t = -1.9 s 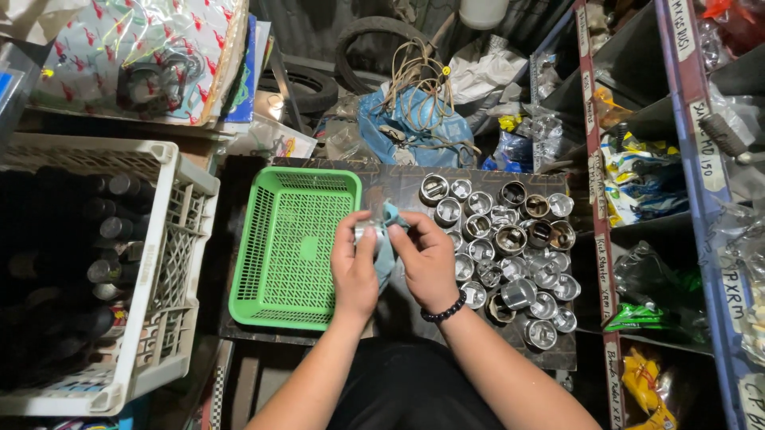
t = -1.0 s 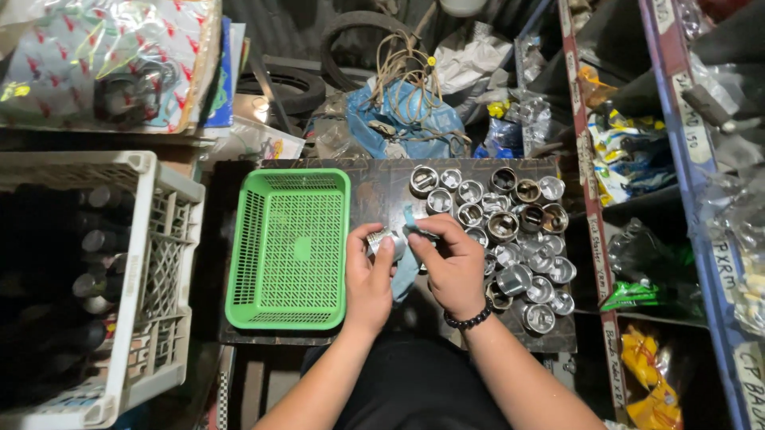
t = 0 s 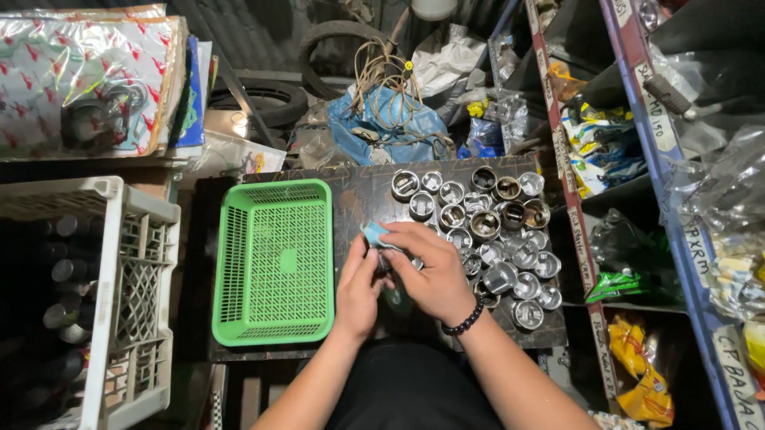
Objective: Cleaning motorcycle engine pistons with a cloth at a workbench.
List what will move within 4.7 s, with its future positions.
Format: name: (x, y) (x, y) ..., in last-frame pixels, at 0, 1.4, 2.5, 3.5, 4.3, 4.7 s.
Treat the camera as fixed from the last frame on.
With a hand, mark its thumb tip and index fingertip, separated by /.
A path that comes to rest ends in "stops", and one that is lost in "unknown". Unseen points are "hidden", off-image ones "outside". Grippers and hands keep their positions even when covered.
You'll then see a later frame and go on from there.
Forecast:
light blue cloth: (380, 242) (393, 265) (392, 247) (390, 280) (381, 272) (385, 267)
left hand: (372, 253)/(376, 229) (383, 251)/(382, 234) (356, 255)/(376, 234) (354, 246)/(386, 235) stops
right hand: (388, 250)/(379, 240) (397, 245)/(392, 239) (389, 256)/(392, 250) (376, 279)/(389, 260) (377, 265)/(376, 265) (378, 264)/(392, 263)

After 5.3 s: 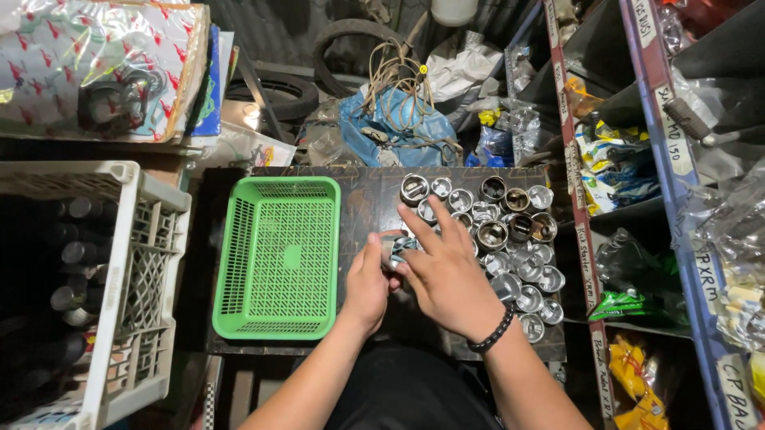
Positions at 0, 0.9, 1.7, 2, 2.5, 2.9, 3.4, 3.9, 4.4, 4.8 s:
right hand: (397, 266)/(409, 263) (399, 268)/(399, 271) (390, 267)/(384, 272) (393, 259)/(397, 268) (388, 273)/(391, 271) (388, 275)/(392, 273) (392, 281)/(396, 276) (399, 273)/(395, 275) (400, 268)/(386, 270) (394, 271)/(384, 266)

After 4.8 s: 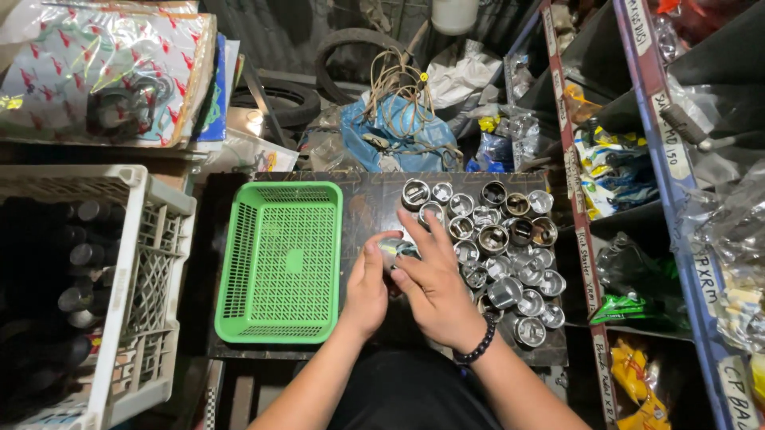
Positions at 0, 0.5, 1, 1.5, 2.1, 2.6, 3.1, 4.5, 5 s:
light blue cloth: (406, 251) (408, 251) (405, 254) (406, 251) (406, 249) (402, 257) (426, 276) (409, 266) (419, 241)
right hand: (394, 270)/(384, 265) (397, 273)/(389, 272) (399, 274)/(387, 272) (400, 267)/(396, 266) (395, 270)/(378, 265) (401, 271)/(401, 262) (453, 248)/(427, 262) (390, 280)/(395, 278) (412, 255)/(416, 253)

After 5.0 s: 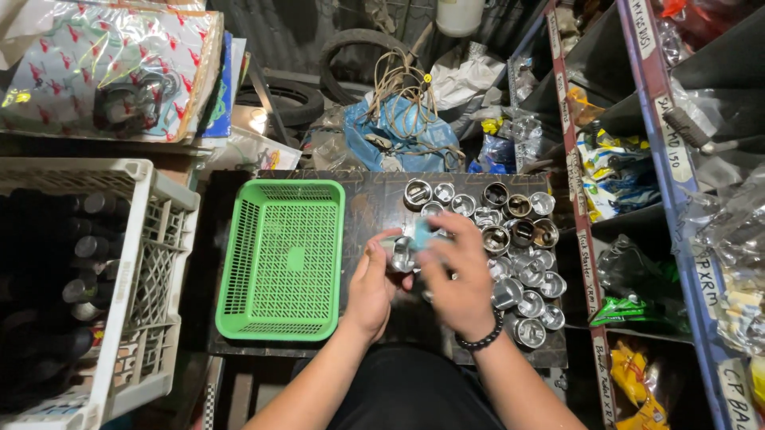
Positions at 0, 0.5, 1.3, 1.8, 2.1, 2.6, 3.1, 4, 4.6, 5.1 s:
silver engine piston: (399, 254) (395, 262) (401, 271) (401, 269) (406, 266) (408, 271) (396, 251) (388, 247) stops
light blue cloth: (423, 236) (405, 267) (418, 281) (418, 259) (413, 260) (413, 267) (414, 271) (405, 256) (412, 267) (408, 276)
left hand: (367, 238)/(400, 229) (372, 241)/(401, 240) (374, 237)/(406, 260) (390, 246)/(406, 266) (393, 238)/(401, 265) (398, 241)/(404, 277) (390, 254)/(391, 234) (379, 253)/(383, 230) (359, 245)/(394, 225) (355, 237)/(399, 228)
right hand: (416, 251)/(420, 249) (388, 288)/(406, 277) (405, 280)/(408, 288) (434, 273)/(414, 269) (436, 274)/(413, 268) (428, 286)/(416, 277) (418, 284)/(405, 267) (409, 268)/(389, 254) (426, 231)/(411, 225) (423, 235)/(405, 239)

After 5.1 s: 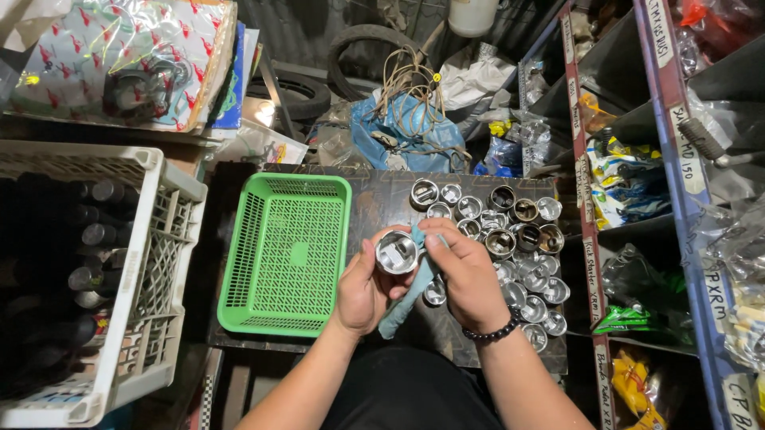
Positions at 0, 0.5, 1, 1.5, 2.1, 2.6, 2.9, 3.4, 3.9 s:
silver engine piston: (396, 252) (388, 254) (406, 264) (412, 259) (400, 259) (396, 259) (399, 259) (387, 259) (386, 260)
light blue cloth: (416, 277) (407, 287) (420, 286) (427, 291) (410, 263) (437, 275) (410, 258) (392, 256) (390, 264)
left hand: (363, 236)/(407, 229) (354, 234)/(403, 245) (383, 252)/(415, 240) (382, 242)/(420, 235) (373, 240)/(406, 238) (370, 238)/(403, 242) (374, 241)/(406, 242) (365, 238)/(400, 238) (364, 239)/(399, 240)
right hand: (433, 237)/(414, 240) (418, 248)/(400, 256) (429, 242)/(408, 251) (442, 231)/(418, 229) (406, 302)/(398, 264) (424, 279)/(412, 263) (412, 275)/(409, 265) (388, 285)/(395, 273) (384, 283)/(393, 275)

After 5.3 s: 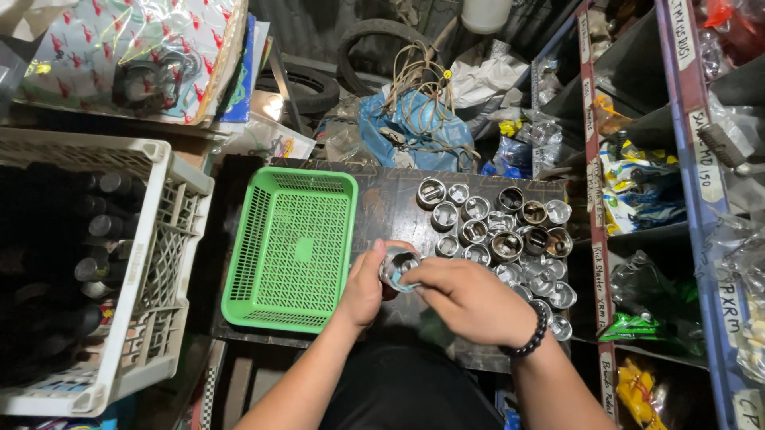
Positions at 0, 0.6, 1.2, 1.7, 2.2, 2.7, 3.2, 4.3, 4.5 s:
silver engine piston: (399, 269) (401, 265) (405, 271) (407, 254) (405, 251) (391, 239) (395, 241) stops
light blue cloth: (408, 276) (417, 266) (430, 288) (436, 270) (439, 259) (416, 252) (408, 248) (420, 270) (420, 274)
left hand: (378, 242)/(412, 252) (379, 236)/(417, 250) (386, 245)/(415, 255) (400, 248)/(407, 236) (397, 254)/(390, 239) (388, 242)/(381, 229) (383, 235)/(387, 241) (409, 264)/(395, 217) (411, 273)/(389, 224)
right hand: (427, 289)/(404, 289) (412, 269)/(406, 260) (426, 280)/(403, 278) (431, 256)/(423, 254) (433, 254)/(428, 247) (408, 263)/(405, 246) (412, 258)/(404, 250) (415, 263)/(422, 261) (423, 249)/(433, 255)

